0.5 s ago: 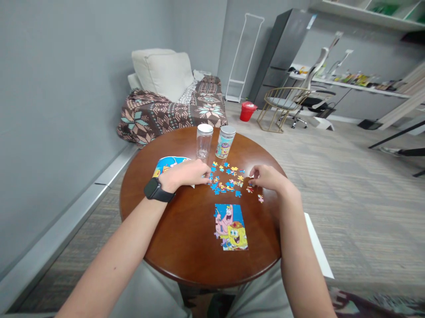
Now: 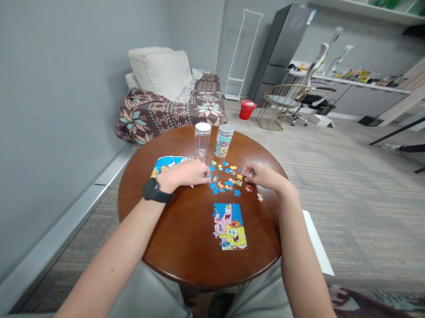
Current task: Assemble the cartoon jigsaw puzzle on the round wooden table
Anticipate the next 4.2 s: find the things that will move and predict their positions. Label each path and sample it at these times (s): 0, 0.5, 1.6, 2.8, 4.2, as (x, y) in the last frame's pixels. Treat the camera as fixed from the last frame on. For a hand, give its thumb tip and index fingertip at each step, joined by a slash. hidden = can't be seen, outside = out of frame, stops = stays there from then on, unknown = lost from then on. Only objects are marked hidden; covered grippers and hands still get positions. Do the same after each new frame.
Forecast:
blue jigsaw piece: (250, 175) (224, 164) (208, 200) (210, 207) (209, 207)
left hand: (208, 180)/(204, 183) (219, 168)/(218, 169) (211, 199)/(208, 200) (212, 210)/(211, 208) (236, 177)/(232, 177)
right hand: (248, 180)/(243, 178) (224, 170)/(225, 165) (223, 164)/(222, 175) (221, 169)/(221, 178) (229, 170)/(225, 172)

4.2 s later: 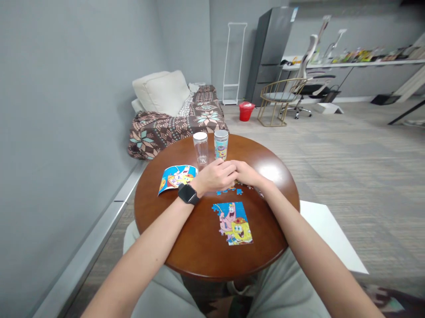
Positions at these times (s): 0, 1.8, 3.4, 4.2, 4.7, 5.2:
pile of loose jigsaw pieces: (230, 188) hidden (219, 178) (218, 177) (222, 177) (222, 179)
right hand: (229, 170)/(226, 173) (246, 177)/(259, 192) (224, 191)/(217, 170) (217, 187)/(214, 174) (232, 174)/(230, 172) (230, 174)/(230, 176)

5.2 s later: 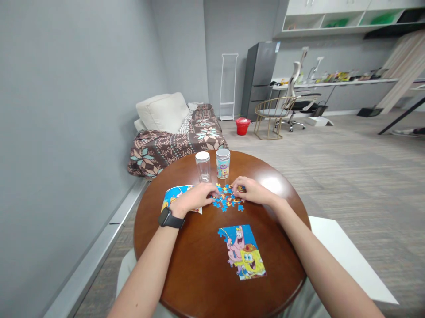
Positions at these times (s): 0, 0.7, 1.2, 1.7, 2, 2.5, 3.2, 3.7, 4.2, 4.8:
left hand: (213, 198)/(217, 197) (221, 188)/(218, 184) (221, 193)/(217, 183) (225, 190)/(219, 180) (225, 194)/(217, 181) (221, 196)/(217, 180) (219, 191)/(215, 182) (218, 192)/(215, 182) (219, 186)/(214, 182) (219, 187)/(213, 181)
right hand: (235, 192)/(235, 195) (234, 191)/(230, 191) (237, 186)/(231, 189) (253, 175)/(248, 173) (250, 190)/(245, 190) (226, 191)/(223, 192) (227, 182)/(220, 183) (220, 181)/(215, 182) (222, 184)/(219, 184) (221, 185)/(220, 186)

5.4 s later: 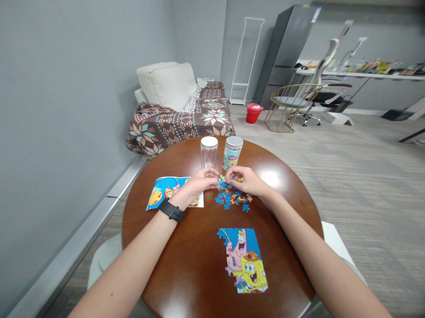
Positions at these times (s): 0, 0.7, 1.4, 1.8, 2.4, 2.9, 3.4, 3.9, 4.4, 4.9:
right hand: (228, 181)/(227, 181) (226, 180)/(224, 179) (229, 181)/(227, 184) (229, 182)/(227, 183) (229, 180)/(225, 177) (233, 180)/(222, 177) (236, 180)/(224, 177) (234, 179)/(224, 177) (237, 182)/(223, 175) (228, 180)/(223, 175)

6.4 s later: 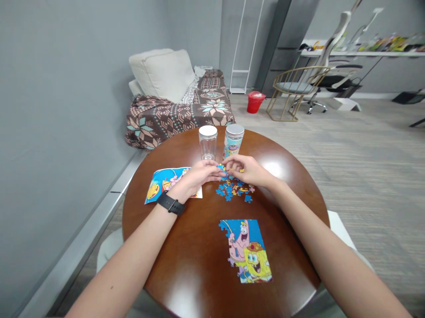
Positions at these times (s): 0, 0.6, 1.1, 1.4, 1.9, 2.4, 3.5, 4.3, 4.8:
right hand: (230, 173)/(223, 166) (228, 170)/(224, 166) (230, 168)/(224, 165) (229, 170)/(227, 171) (221, 179)/(219, 175) (225, 176)/(224, 177) (227, 177)/(225, 176) (233, 174)/(226, 173) (232, 173)/(224, 173)

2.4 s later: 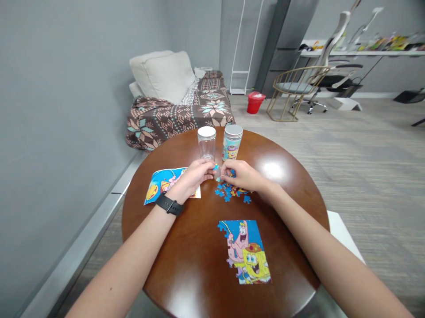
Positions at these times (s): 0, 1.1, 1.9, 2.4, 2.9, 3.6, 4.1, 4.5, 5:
left hand: (215, 165)/(215, 164) (218, 167)/(217, 165) (221, 170)/(217, 166) (221, 168)/(217, 166) (222, 171)/(217, 166) (221, 168)/(216, 164) (223, 174)/(216, 166) stops
right hand: (223, 176)/(223, 177) (225, 177)/(224, 176) (231, 174)/(225, 173) (230, 173)/(222, 173) (226, 174)/(219, 173) (226, 172)/(223, 172) (232, 173)/(224, 174) (232, 171)/(229, 175) (229, 169)/(224, 171)

